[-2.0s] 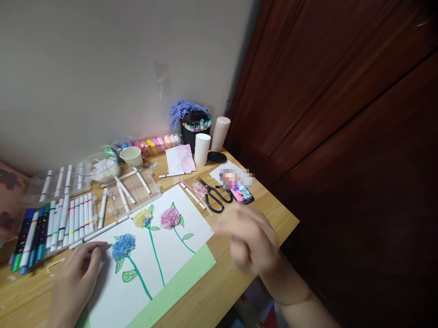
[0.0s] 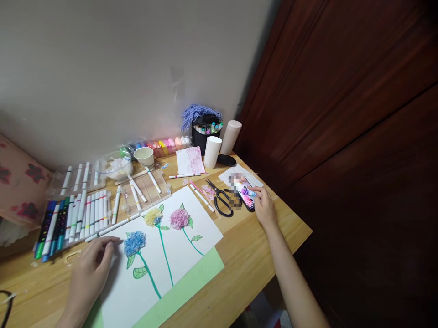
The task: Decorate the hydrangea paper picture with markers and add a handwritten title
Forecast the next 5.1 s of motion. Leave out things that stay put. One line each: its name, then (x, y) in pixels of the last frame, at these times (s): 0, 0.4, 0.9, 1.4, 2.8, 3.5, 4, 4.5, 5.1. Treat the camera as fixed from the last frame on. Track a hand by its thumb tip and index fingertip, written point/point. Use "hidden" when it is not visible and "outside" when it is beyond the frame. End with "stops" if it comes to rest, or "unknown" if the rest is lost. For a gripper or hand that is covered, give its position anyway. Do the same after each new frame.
hydrangea picture on white paper: (157, 249) (157, 249) (157, 249) (157, 249) (157, 249) (157, 249) (158, 258) (155, 263) (191, 242)
left hand: (115, 245)/(117, 241) (115, 244)/(117, 241) (115, 244)/(117, 241) (115, 244)/(117, 242) (114, 244)/(117, 241) (91, 256)/(97, 251) (96, 256)/(92, 248) (105, 249)/(105, 244) (118, 249)/(124, 245)
right hand: (258, 198)/(252, 190) (255, 197)/(249, 189) (259, 197)/(253, 188) (259, 196)/(258, 186) (258, 196)/(256, 189) (243, 209)/(241, 200) (207, 237)/(209, 229) (203, 237)/(207, 240) (234, 222)/(234, 216)

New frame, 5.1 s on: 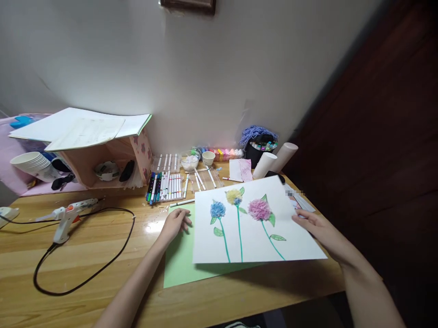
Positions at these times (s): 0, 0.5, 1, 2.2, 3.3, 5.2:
hydrangea picture on white paper: (246, 223) (243, 180) (215, 246) (206, 228) stops
white marker with green band: (182, 203) (182, 203) (182, 203) (181, 180) stops
left hand: (189, 212)/(190, 212) (182, 203)/(185, 207) (173, 223)/(172, 225) (180, 182)/(177, 176) (220, 259)/(238, 250) (262, 229)/(258, 223)
right hand: (290, 217)/(288, 215) (281, 196)/(277, 197) (251, 224)/(250, 230) (259, 203)/(257, 210) (251, 202)/(253, 203) (243, 196)/(244, 198)

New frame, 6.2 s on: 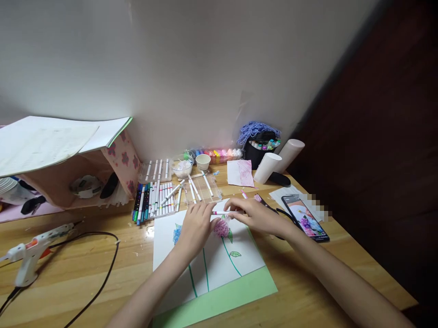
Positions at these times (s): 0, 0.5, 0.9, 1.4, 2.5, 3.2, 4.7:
white marker with pink tip: (223, 213) (232, 190) (245, 204) (277, 206) (244, 210) stops
left hand: (217, 216)/(216, 205) (220, 202)/(218, 207) (229, 216)/(227, 222) (234, 269)/(230, 284) (243, 278)/(240, 278) stops
right hand: (230, 213)/(226, 211) (251, 191)/(248, 193) (238, 209)/(230, 203) (253, 200)/(250, 196) (224, 202)/(231, 208) stops

